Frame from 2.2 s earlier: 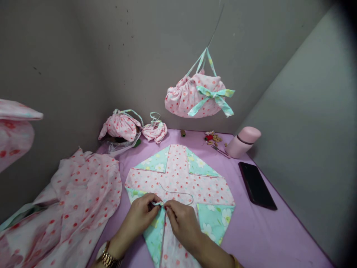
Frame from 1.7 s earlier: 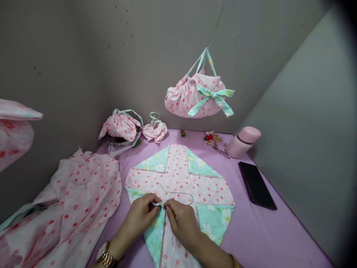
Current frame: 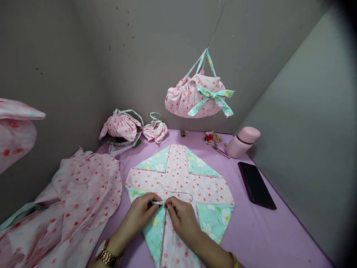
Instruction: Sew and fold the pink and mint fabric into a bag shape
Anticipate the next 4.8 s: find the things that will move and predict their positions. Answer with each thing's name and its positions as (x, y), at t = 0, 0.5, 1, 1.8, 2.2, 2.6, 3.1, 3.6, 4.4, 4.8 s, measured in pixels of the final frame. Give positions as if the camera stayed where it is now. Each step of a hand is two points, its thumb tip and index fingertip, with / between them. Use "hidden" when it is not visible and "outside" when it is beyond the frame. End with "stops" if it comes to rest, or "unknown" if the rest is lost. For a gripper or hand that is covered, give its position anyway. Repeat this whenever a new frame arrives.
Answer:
right hand: (169, 205)/(165, 210) (169, 205)/(166, 210) (169, 205)/(166, 210) (170, 204)/(166, 209) (169, 206)/(165, 210) (169, 204)/(167, 210) (172, 200)/(170, 205) (167, 204)/(166, 207) (166, 207)/(161, 211) (172, 199)/(168, 202)

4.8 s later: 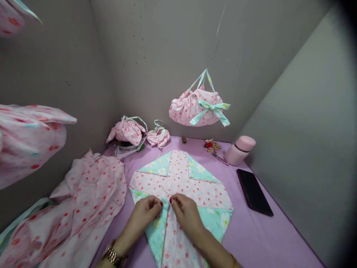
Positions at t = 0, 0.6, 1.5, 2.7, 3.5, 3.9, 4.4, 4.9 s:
right hand: (174, 201)/(170, 204) (167, 208)/(160, 210) (169, 208)/(166, 210) (168, 207)/(168, 208) (169, 209)/(164, 215) (169, 208)/(163, 214) (171, 205)/(168, 210) (171, 203)/(167, 205)

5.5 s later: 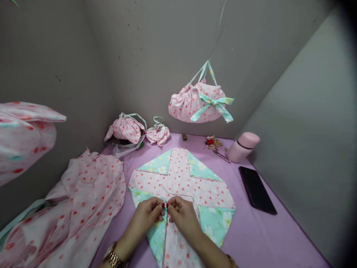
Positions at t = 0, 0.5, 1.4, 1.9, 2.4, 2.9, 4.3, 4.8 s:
left hand: (164, 204)/(164, 212) (164, 206)/(164, 214) (162, 201)/(165, 197) (161, 202)/(164, 196) (163, 204)/(167, 203) (163, 203)/(167, 206) (163, 206)/(165, 212) (165, 205)/(166, 211)

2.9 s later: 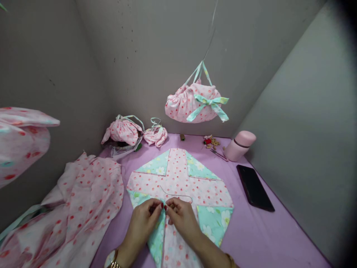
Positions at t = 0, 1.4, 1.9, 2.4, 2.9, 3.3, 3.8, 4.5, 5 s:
left hand: (161, 204)/(165, 207) (161, 207)/(163, 213) (163, 206)/(164, 212) (161, 209)/(160, 216) (161, 209)/(160, 215) (162, 211)/(162, 219) (159, 208)/(162, 205) (157, 208)/(163, 201) (156, 208)/(162, 201)
right hand: (166, 206)/(164, 210) (168, 208)/(164, 212) (168, 205)/(166, 209) (165, 211)/(163, 214) (168, 208)/(163, 211) (167, 209)/(162, 212) (169, 206)/(166, 210) (172, 202)/(171, 208) (171, 201)/(171, 206)

